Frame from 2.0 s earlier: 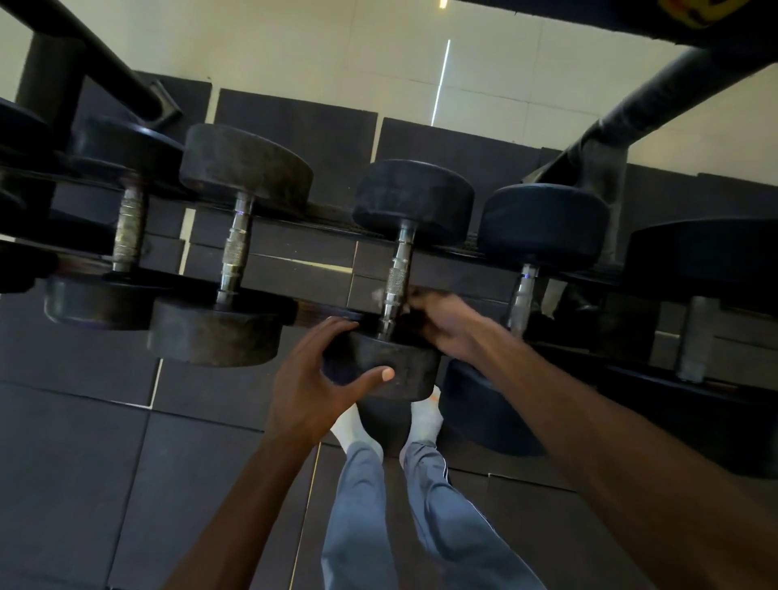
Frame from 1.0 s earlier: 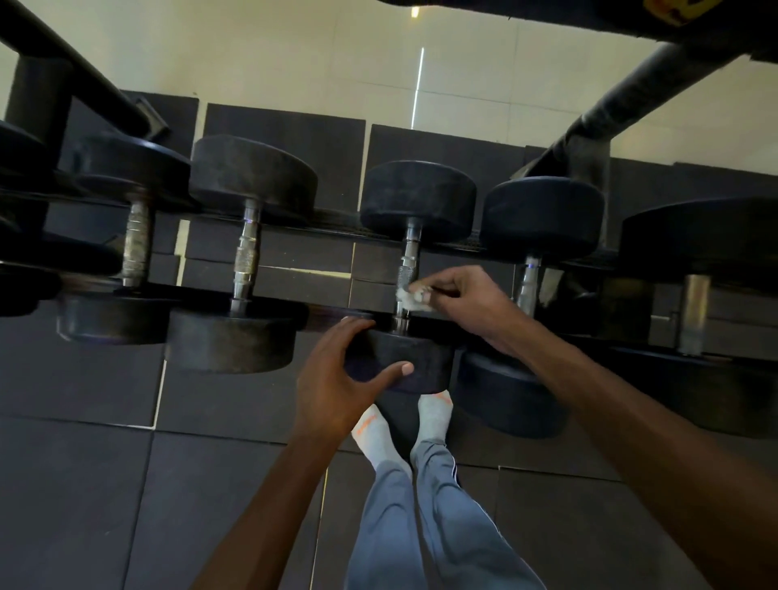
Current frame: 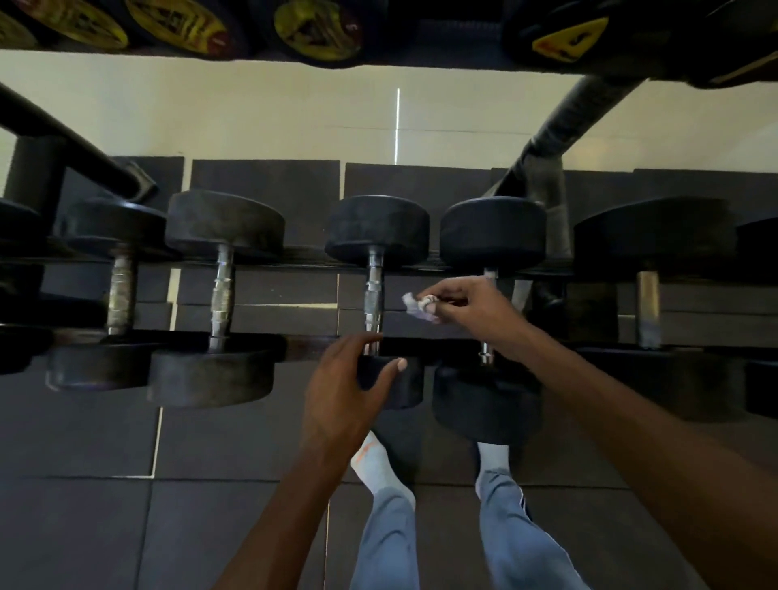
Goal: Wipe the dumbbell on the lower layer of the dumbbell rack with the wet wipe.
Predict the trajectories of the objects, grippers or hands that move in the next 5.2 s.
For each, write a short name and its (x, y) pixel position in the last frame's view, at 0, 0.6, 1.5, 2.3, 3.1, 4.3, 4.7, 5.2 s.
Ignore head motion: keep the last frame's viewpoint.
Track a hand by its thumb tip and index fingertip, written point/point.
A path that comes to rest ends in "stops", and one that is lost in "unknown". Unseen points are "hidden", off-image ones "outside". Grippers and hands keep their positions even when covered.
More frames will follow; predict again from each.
crumpled white wet wipe: (421, 308) (484, 359) (485, 355) (481, 356) (484, 319) hidden (483, 277) (504, 276)
left hand: (401, 365)/(384, 340) (525, 400)/(486, 371) stops
right hand: (429, 308)/(422, 300) (506, 359)/(495, 363) (492, 354)/(489, 358) (495, 372)/(484, 370) (489, 331)/(492, 332) (488, 294)/(483, 294) (501, 288)/(493, 288) (498, 286)/(503, 279)

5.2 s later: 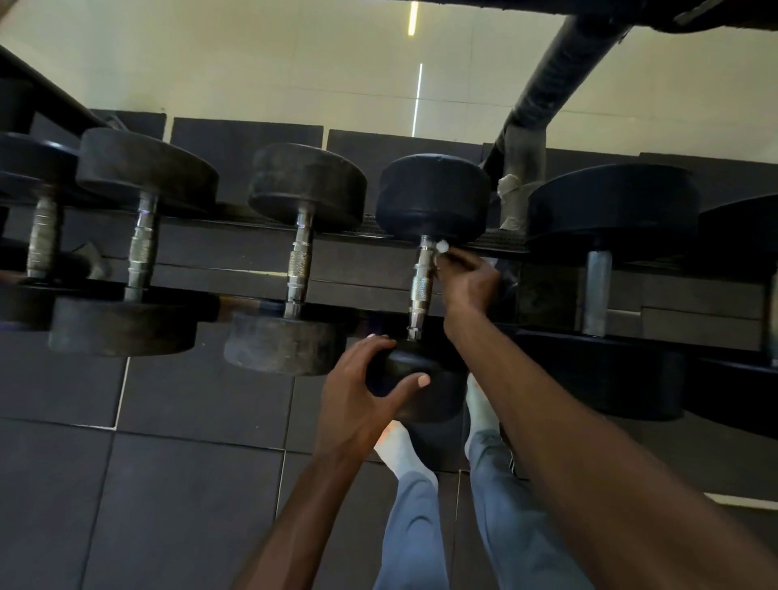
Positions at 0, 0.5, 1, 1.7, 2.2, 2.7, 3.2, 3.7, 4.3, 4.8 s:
crumpled white wet wipe: (441, 247) (407, 321) (439, 291) (412, 252) (416, 272) (411, 298) (412, 289) (432, 324) (418, 321) (394, 271)
right hand: (435, 258)/(439, 250) (418, 316)/(406, 317) (440, 288)/(434, 281) (426, 260)/(411, 250) (433, 282)/(423, 274) (433, 304)/(420, 299) (433, 296)/(415, 290) (432, 330)/(418, 330) (418, 331)/(404, 322) (415, 279)/(390, 271)

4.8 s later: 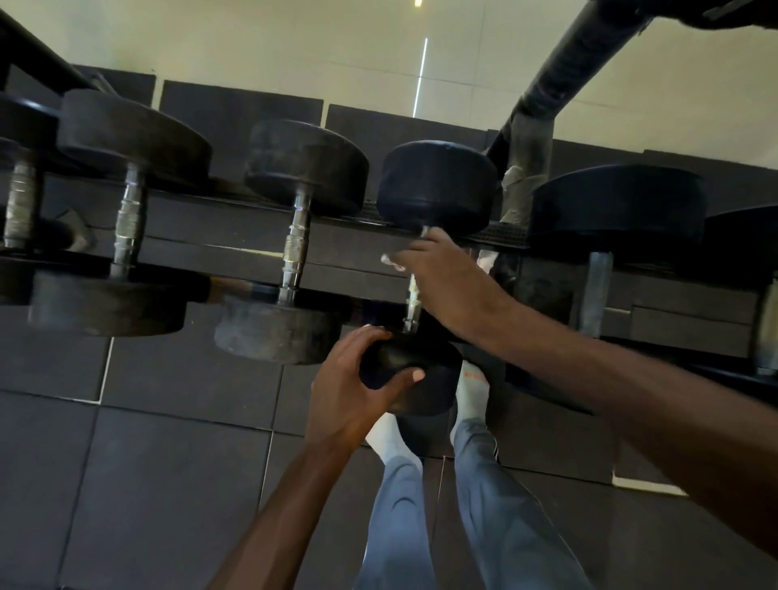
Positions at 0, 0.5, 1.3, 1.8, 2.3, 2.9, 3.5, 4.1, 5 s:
crumpled white wet wipe: (393, 262) (469, 272) (599, 290) (584, 327) hidden hidden (582, 306) (592, 306) (597, 273)
left hand: (420, 372)/(395, 334) (420, 374)/(393, 335) (638, 366)/(593, 340) (667, 395)/(607, 336) (667, 397)/(605, 337) (663, 397)/(604, 339) (660, 395)/(600, 338) (658, 393)/(600, 337) (669, 397)/(599, 335)
right hand: (415, 271)/(389, 261) (390, 321)/(393, 326) (617, 292)/(603, 283) (618, 328)/(594, 334) (606, 329)/(591, 336) (616, 336)/(598, 340) (606, 310)/(600, 319) (615, 316)/(595, 320) (611, 283)/(602, 275)

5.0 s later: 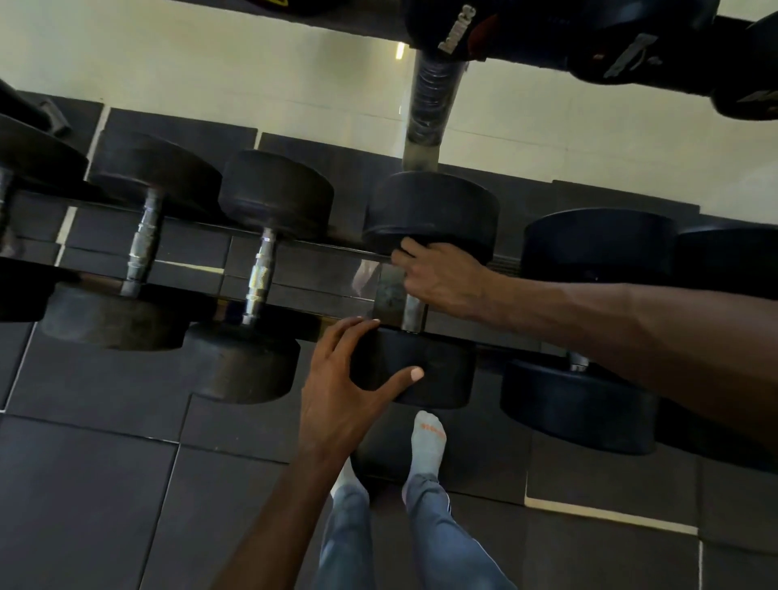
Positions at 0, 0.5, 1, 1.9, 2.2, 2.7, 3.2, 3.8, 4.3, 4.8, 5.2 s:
crumpled white wet wipe: (410, 270) (412, 253) (431, 257) (407, 265) (411, 265) (412, 269) (407, 266) (399, 314) (427, 327) (395, 325) (396, 303)
right hand: (416, 278)/(417, 272) (430, 284)/(422, 258) (437, 275)/(428, 279) (421, 284)/(409, 270) (428, 278)/(414, 269) (430, 285)/(427, 270) (426, 288)/(415, 274) (424, 324)/(408, 319) (428, 333)/(417, 333) (424, 330)/(409, 324) (410, 299)/(394, 293)

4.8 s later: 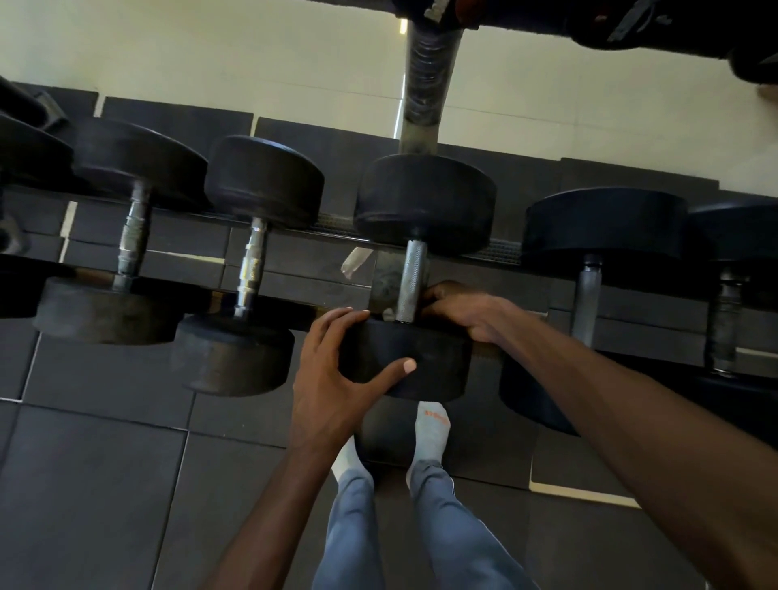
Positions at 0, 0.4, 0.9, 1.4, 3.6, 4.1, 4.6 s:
crumpled white wet wipe: (390, 315) (387, 293) (388, 313) (545, 301) (561, 349) (574, 355) (576, 295)
left hand: (407, 367)/(370, 314) (409, 367)/(369, 314) (410, 369)/(372, 315) (551, 360)/(530, 332) (632, 393)/(588, 363) (624, 392)/(587, 360) (632, 395)/(587, 358)
right hand: (419, 320)/(404, 314) (402, 289)/(386, 283) (412, 308)/(392, 313) (546, 308)/(539, 296) (592, 353)/(581, 357) (594, 356)/(586, 361) (599, 299)/(584, 299)

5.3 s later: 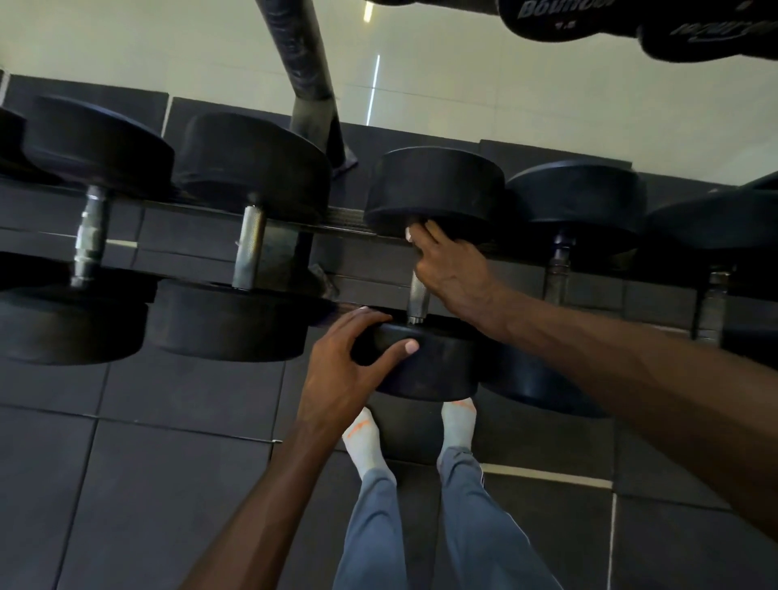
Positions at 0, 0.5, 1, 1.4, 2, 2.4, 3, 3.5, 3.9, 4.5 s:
crumpled white wet wipe: (410, 235) (423, 234) (430, 238) (412, 271) (449, 284) (440, 252) (441, 246) (438, 272) (437, 283) (433, 307)
right hand: (435, 276)/(434, 275) (449, 270)/(429, 237) (437, 249)/(432, 238) (419, 277)/(413, 276) (447, 284)/(446, 288) (438, 261)/(433, 248) (432, 254)/(423, 246) (432, 279)/(418, 273) (430, 290)/(420, 292) (435, 318)/(420, 315)

